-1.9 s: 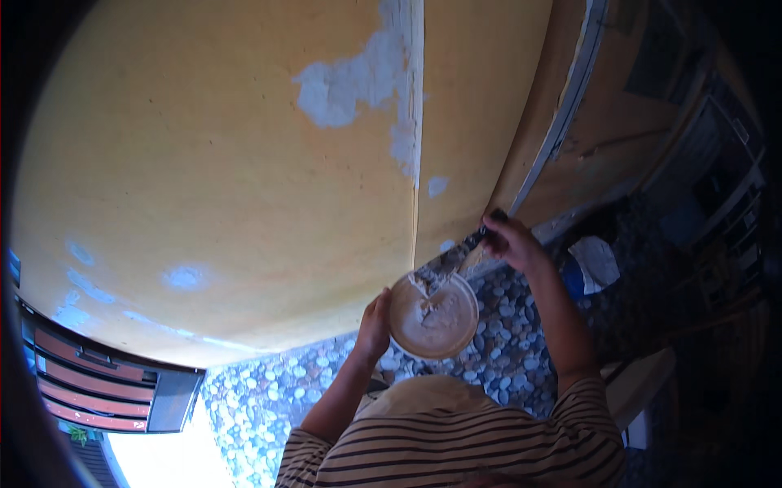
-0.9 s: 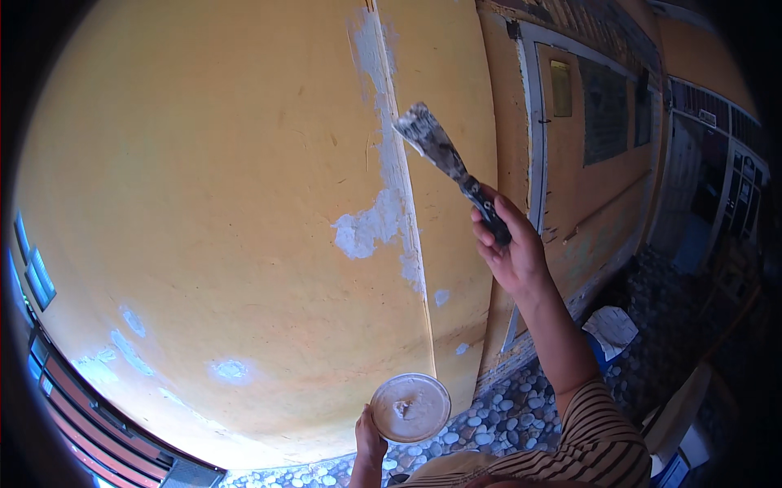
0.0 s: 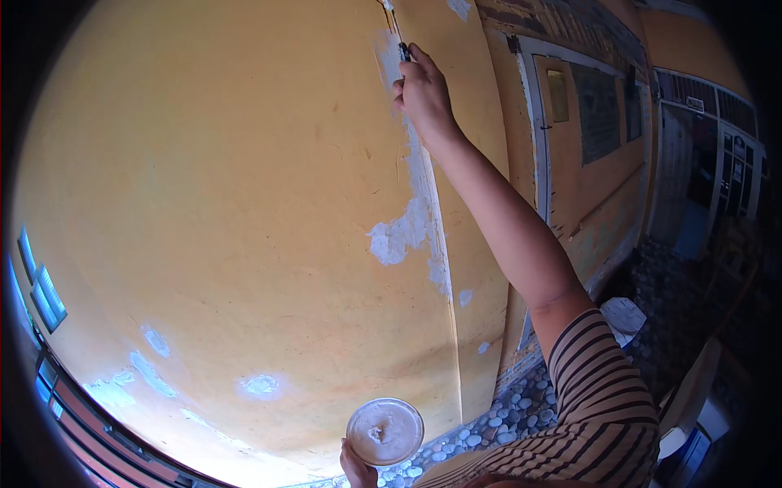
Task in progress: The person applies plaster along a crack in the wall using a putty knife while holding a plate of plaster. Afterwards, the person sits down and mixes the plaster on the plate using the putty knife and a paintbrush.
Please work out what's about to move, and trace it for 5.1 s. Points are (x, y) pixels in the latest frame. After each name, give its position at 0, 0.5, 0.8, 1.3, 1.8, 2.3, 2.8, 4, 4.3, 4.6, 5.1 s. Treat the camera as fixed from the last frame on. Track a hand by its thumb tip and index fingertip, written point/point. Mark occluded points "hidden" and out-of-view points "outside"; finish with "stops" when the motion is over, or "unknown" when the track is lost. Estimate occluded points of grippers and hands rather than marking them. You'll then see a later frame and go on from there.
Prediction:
round plate of plaster: (385, 432) (378, 435) (368, 439) (358, 443) (341, 451) (342, 447) (345, 452) (351, 448) (358, 448) (364, 449) (377, 447)
black-handled putty knife: (398, 34) (385, 14) (382, 9) (384, 9) (377, 4) (356, 6) (367, 11) (463, 13) (454, 16) (446, 18) (482, 13)
left hand: (363, 447)/(350, 434) (338, 443)/(353, 436) (332, 445)/(344, 438) (328, 443)/(339, 436) (324, 443)/(334, 436) (322, 443)/(331, 435) (325, 446)/(331, 438) (323, 457)/(325, 448) (328, 460)/(328, 451) (335, 460)/(335, 452) (347, 466)/(334, 457)
right hand: (401, 66)/(410, 47) (357, 37)/(388, 20) (349, 20)/(379, 14) (346, 13)/(390, 12) outside (310, 1)/(343, 12) (326, 9)/(360, 15) (486, 32)/(488, 13) (479, 26)/(480, 20) (469, 19)/(470, 15) (503, 13)/(503, 8)

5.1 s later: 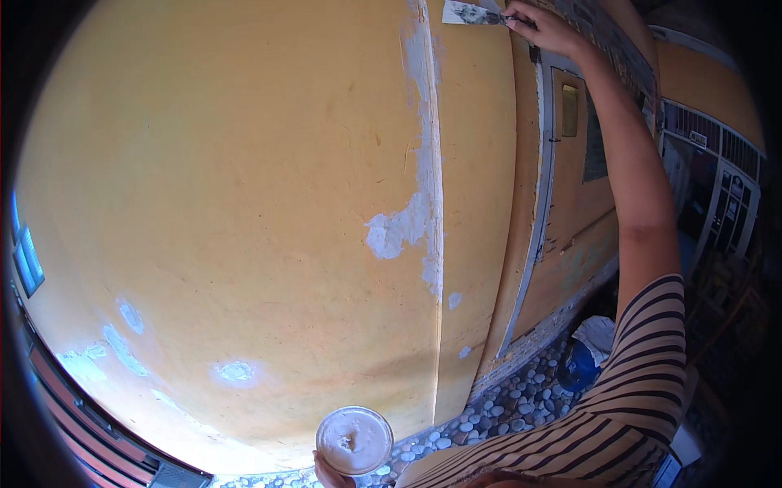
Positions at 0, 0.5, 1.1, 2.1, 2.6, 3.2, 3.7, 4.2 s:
round plate of plaster: (354, 440) (362, 439) (367, 441) (366, 441) (342, 451) stops
black-handled putty knife: (490, 17) (450, 7) (445, 15) (493, 31) (453, 18) (444, 24) (426, 28) (425, 43)
left hand: (324, 458)/(312, 448) (321, 454)/(337, 446) (332, 457)/(341, 449) (342, 455)/(328, 442) (307, 459)/(310, 448) (301, 454)/(314, 446) (299, 450)/(317, 445) (302, 447)/(320, 443)
right hand: (511, 19)/(511, 14) (486, 27)/(463, 4) (482, 27)/(460, 11) (504, 51)/(500, 35) (463, 35)/(462, 25) (451, 38)/(452, 28) (426, 47)/(433, 36) (430, 70)/(436, 58)

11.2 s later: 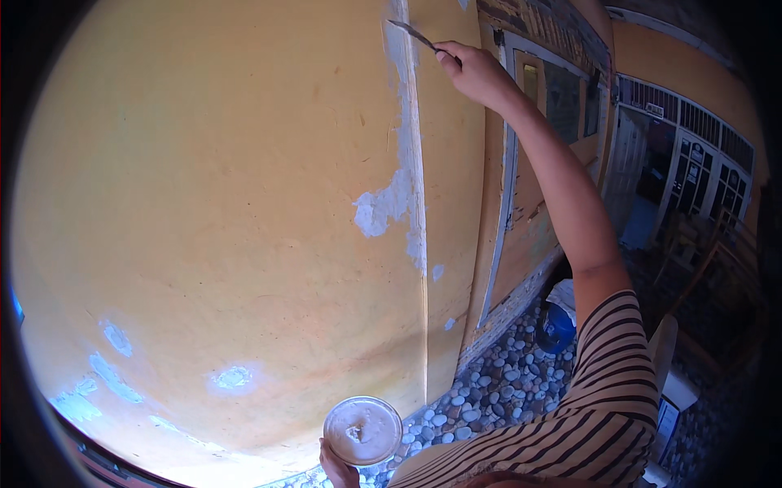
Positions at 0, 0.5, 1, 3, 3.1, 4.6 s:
round plate of plaster: (363, 431) (368, 427) (382, 406) (397, 393) (396, 393) (389, 400)
black-handled putty knife: (424, 40) (434, 160) (429, 303) (441, 371) (439, 370) (472, 71)
left hand: (321, 441)/(338, 431) (342, 438)/(337, 429) (343, 413)/(350, 405) (350, 397)/(368, 394) (350, 397)/(368, 393) (345, 408)/(359, 401)
right hand: (445, 54)/(440, 48) (455, 182)/(450, 170) (457, 324)/(446, 313) (464, 374)/(454, 362) (462, 372)/(452, 360) (494, 85)/(486, 67)

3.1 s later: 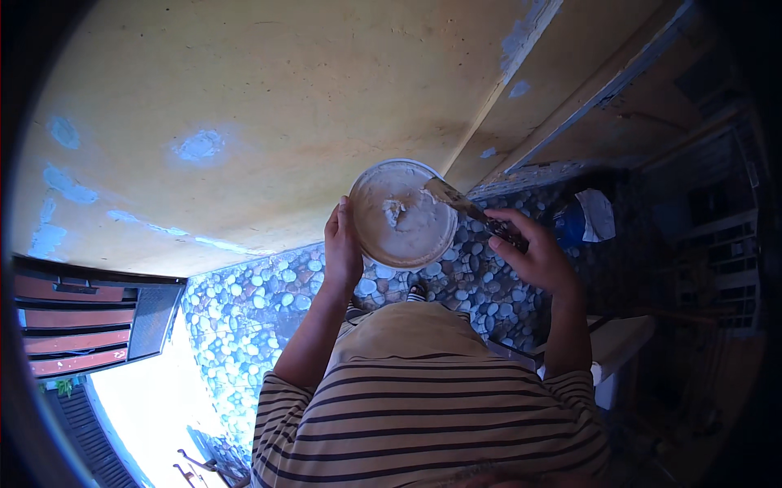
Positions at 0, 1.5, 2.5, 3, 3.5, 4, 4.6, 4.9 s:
round plate of plaster: (402, 213) (388, 216) (394, 215) (382, 215) (392, 215) stops
black-handled putty knife: (472, 212) hidden hidden hidden outside hidden outside hidden
left hand: (342, 198)/(366, 199) (330, 210)/(352, 204) (336, 204)/(358, 201) (327, 209)/(348, 205) (336, 202)/(358, 200) stops

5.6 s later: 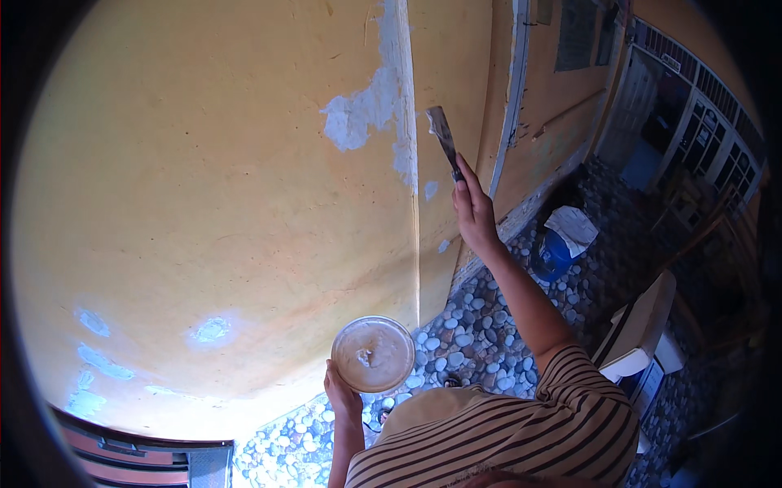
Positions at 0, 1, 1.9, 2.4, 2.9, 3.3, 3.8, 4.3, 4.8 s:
round plate of plaster: (373, 354) (376, 357) (381, 355) (383, 349) (403, 355) (394, 378) (418, 417) (428, 408) (438, 403)
black-handled putty knife: (447, 145) (409, 201) (447, 262) (425, 318) (423, 344) (416, 372) (444, 415) (458, 396) (469, 406)
left hand: (327, 361)/(343, 354) (332, 363)/(348, 356) (336, 360)/(355, 354) (340, 356)/(358, 351) (359, 367)/(376, 358) (355, 392)/(371, 380) (376, 435)/(391, 423) (379, 433)/(394, 416) (391, 426)/(409, 413)
right hand: (457, 185)/(457, 159) (417, 234)/(420, 209) (454, 288)/(456, 272) (446, 329)/(438, 314) (443, 348)/(432, 334) (440, 377)/(428, 363) (464, 421)/(454, 404) (485, 400)/(472, 384) (497, 404)/(481, 394)

